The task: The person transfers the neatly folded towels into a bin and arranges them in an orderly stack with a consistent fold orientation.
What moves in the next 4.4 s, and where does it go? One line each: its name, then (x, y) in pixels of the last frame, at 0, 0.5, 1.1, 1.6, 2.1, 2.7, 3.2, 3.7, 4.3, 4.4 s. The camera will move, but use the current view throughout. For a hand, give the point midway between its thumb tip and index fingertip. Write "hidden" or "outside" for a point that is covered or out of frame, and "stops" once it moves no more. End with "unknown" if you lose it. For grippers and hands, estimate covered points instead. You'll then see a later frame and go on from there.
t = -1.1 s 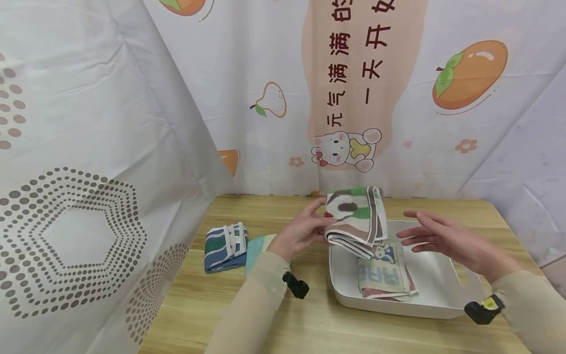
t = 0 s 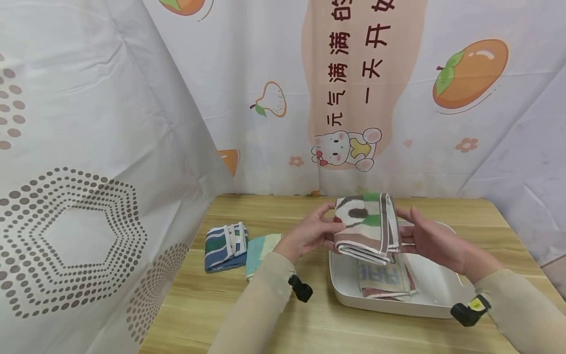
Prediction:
brown, white and green patterned towel: (365, 226) (367, 230) (368, 233) (369, 235) (372, 238) (380, 242) (387, 248) (389, 252) (389, 255) (389, 257)
left hand: (345, 218) (347, 219) (347, 220) (348, 222) (351, 224) (358, 231) (365, 229) (369, 232) (370, 239) (369, 240)
right hand: (397, 211) (394, 218) (393, 218) (390, 217) (392, 222) (400, 225) (405, 226) (404, 232) (399, 239) (399, 241)

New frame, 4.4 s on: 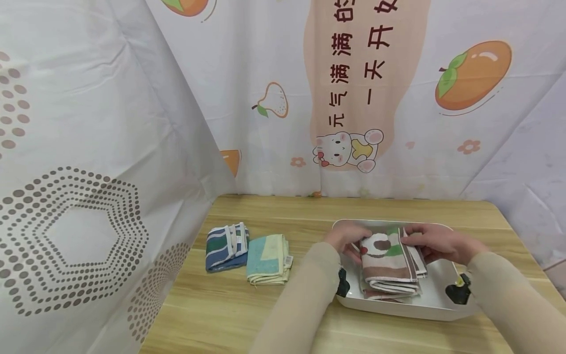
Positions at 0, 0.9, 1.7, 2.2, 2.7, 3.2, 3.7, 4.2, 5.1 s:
left hand: (370, 241) (364, 252) (361, 255) (360, 256) (360, 256) (366, 247) (369, 240) (361, 233) (316, 226)
right hand: (400, 243) (403, 252) (405, 258) (403, 261) (403, 262) (405, 258) (412, 252) (425, 242) (454, 239)

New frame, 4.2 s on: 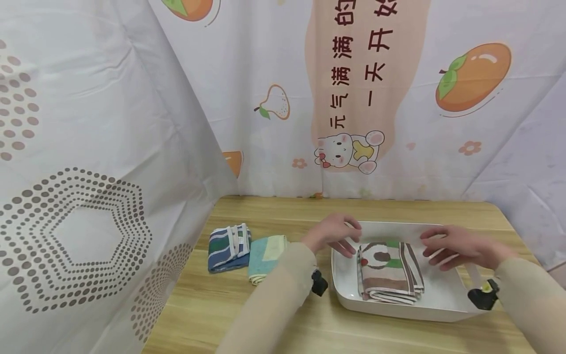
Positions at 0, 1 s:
left hand: (362, 234) (318, 227)
right hand: (426, 243) (455, 240)

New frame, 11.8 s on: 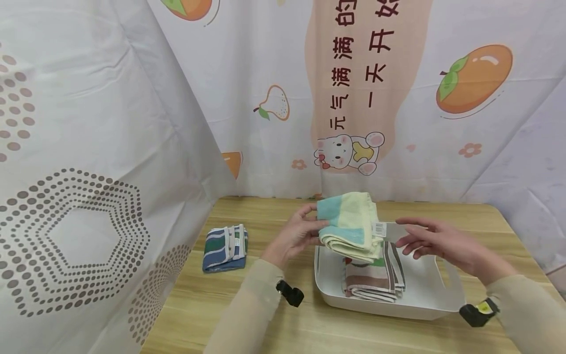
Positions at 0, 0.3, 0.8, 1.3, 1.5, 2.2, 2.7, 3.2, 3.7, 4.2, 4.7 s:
light blue and yellow towel: (349, 224) (353, 227) (358, 230) (360, 232) (361, 234) (364, 231) (366, 230) (369, 234) (373, 242) (376, 248) (376, 254)
left hand: (328, 218) (332, 219) (337, 222) (342, 226) (343, 227) (346, 223) (346, 211) (353, 223) (359, 232) (363, 242) (363, 251)
right hand: (403, 227) (395, 224) (390, 218) (389, 216) (387, 216) (383, 216) (383, 220) (385, 225) (386, 234) (387, 241) (386, 250)

